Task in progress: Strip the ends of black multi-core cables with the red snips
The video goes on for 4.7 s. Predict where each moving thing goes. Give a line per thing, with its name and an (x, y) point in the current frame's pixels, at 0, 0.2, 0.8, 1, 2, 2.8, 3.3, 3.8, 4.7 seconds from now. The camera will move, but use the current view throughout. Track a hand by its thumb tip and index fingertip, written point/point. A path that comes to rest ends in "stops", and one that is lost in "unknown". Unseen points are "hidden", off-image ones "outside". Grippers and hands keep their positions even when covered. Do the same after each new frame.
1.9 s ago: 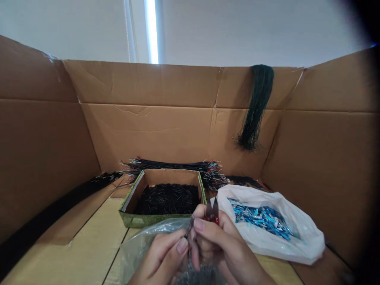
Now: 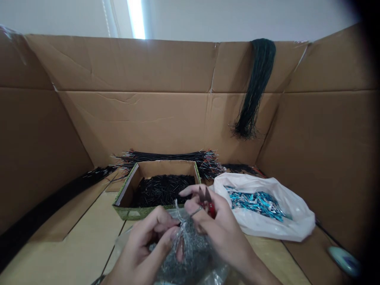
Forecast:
red snips: (208, 204) (214, 210) (217, 203) (215, 222) (206, 254) (196, 240) (203, 243) (201, 251) (196, 271)
black multi-core cable: (179, 225) (176, 215) (159, 218) (179, 215) (154, 280) (155, 278) (154, 275) (157, 274) (159, 275)
left hand: (177, 227)/(172, 245) (174, 219)/(173, 235) (166, 203)/(167, 221) (179, 217)/(178, 229) (179, 254)/(168, 280) (181, 251)/(167, 282) (181, 251)/(166, 279) (180, 250)/(165, 280) (182, 245)/(174, 258)
right hand: (185, 202)/(183, 202) (192, 201)/(191, 216) (193, 204)/(191, 214) (185, 215)/(189, 225) (196, 260)/(204, 273) (188, 249)/(191, 256) (193, 250)/(197, 261) unknown

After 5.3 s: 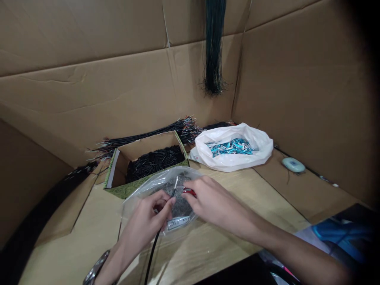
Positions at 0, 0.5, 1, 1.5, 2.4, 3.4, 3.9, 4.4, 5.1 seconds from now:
red snips: (188, 191) (195, 186) (188, 193) (184, 192) (178, 190) (179, 193) (180, 193) (181, 193) (182, 189)
black multi-core cable: (161, 222) (162, 217) (166, 219) (163, 218) (165, 219) (164, 222) (163, 218) (167, 222) (164, 212)
left hand: (176, 200)/(171, 213) (174, 196)/(166, 207) (177, 196)/(167, 206) (176, 196)/(165, 207) (178, 200)/(166, 208) (175, 199)/(165, 208) (174, 196)/(166, 209) (179, 203)/(172, 214) (175, 192)/(170, 205)
right hand: (185, 193)/(187, 201) (191, 189)/(195, 193) (183, 196)/(183, 199) (185, 195)/(184, 199) (184, 195)/(181, 200) (184, 201)/(180, 205) unknown

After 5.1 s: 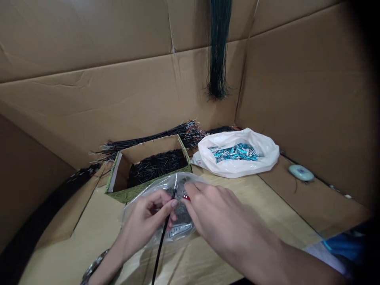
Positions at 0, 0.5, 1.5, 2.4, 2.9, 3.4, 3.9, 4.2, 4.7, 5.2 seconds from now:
red snips: (186, 197) (185, 193) (181, 163) (178, 157) (180, 170) (182, 172) (185, 177) (183, 178) (188, 150) (178, 166)
black multi-core cable: (166, 222) (162, 219) (152, 180) (141, 174) (145, 178) (147, 179) (152, 184) (153, 183) (133, 172) (150, 174)
left hand: (178, 200)/(172, 213) (174, 196)/(169, 211) (153, 181)/(156, 193) (138, 175)/(148, 184) (143, 180)/(148, 189) (145, 180)/(151, 190) (150, 187)/(154, 190) (150, 187)/(156, 190) (135, 174)/(144, 181) (147, 177)/(154, 186)
right hand: (191, 201)/(188, 204) (189, 193)/(188, 199) (168, 173)/(161, 174) (162, 167)/(156, 165) (164, 175)/(164, 182) (164, 175)/(163, 180) (169, 179)/(171, 194) (170, 177)/(177, 192) (178, 152)/(185, 164) (167, 170)/(183, 181)

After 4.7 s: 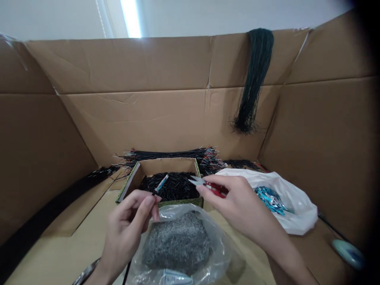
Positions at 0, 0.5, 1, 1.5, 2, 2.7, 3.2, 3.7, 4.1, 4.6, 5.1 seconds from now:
red snips: (210, 187) (197, 204) (199, 204) (199, 205) (200, 204) (193, 191) (192, 194) (194, 195) (193, 194) (212, 184) (269, 188)
black multi-core cable: (153, 194) (166, 200) (168, 200) (170, 201) (170, 201) (172, 202) (172, 204) (170, 207) (174, 205) (177, 213) (181, 215)
left hand: (154, 198)/(159, 207) (163, 203)/(167, 215) (166, 202)/(169, 212) (167, 203)/(169, 216) (166, 205)/(169, 217) (172, 202)/(174, 215) (171, 203)/(172, 214) (174, 209)/(173, 205) (174, 207)/(176, 213) (173, 211)/(184, 223) (176, 219)/(186, 229)
right hand: (199, 186)/(203, 201) (185, 204)/(200, 223) (188, 203)/(202, 222) (186, 206)/(198, 224) (187, 206)/(201, 224) (174, 195)/(178, 194) (180, 198)/(177, 202) (181, 199)/(178, 202) (181, 197)/(179, 203) (201, 185)/(197, 188) (252, 182)/(258, 195)

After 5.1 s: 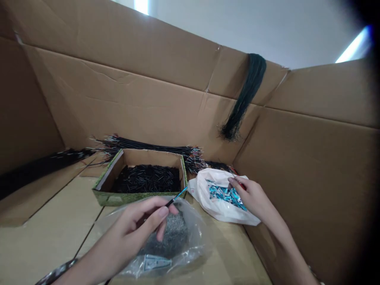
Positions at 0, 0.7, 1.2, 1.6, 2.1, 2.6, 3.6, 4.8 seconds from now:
red snips: (239, 184) (182, 180) (188, 182) (190, 188) (169, 224) (198, 196) (193, 191) (190, 220)
black multi-core cable: (170, 203) (159, 194) (159, 194) (158, 193) (151, 191) (163, 204) (161, 196) (148, 217)
left hand: (166, 206)/(173, 215) (159, 196)/(161, 214) (159, 196)/(165, 207) (158, 194)/(164, 204) (153, 191)/(153, 209) (161, 206)/(167, 221) (160, 196)/(163, 207) (160, 200)/(164, 213)
right hand: (227, 179)/(230, 190) (165, 182)/(158, 193) (166, 181)/(171, 190) (167, 183)/(175, 194) (161, 203)/(152, 200) (173, 188)/(183, 205) (175, 192)/(172, 192) (175, 196)/(170, 202)

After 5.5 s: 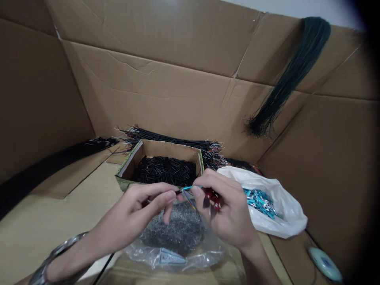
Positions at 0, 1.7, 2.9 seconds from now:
red snips: (212, 201) (202, 202) (193, 198)
black multi-core cable: (178, 192) (177, 201) (171, 199)
left hand: (174, 193)/(179, 204) (175, 206)/(180, 206) (171, 200)/(169, 209)
right hand: (192, 193)/(192, 199) (195, 207)/(189, 194) (192, 205)/(185, 195)

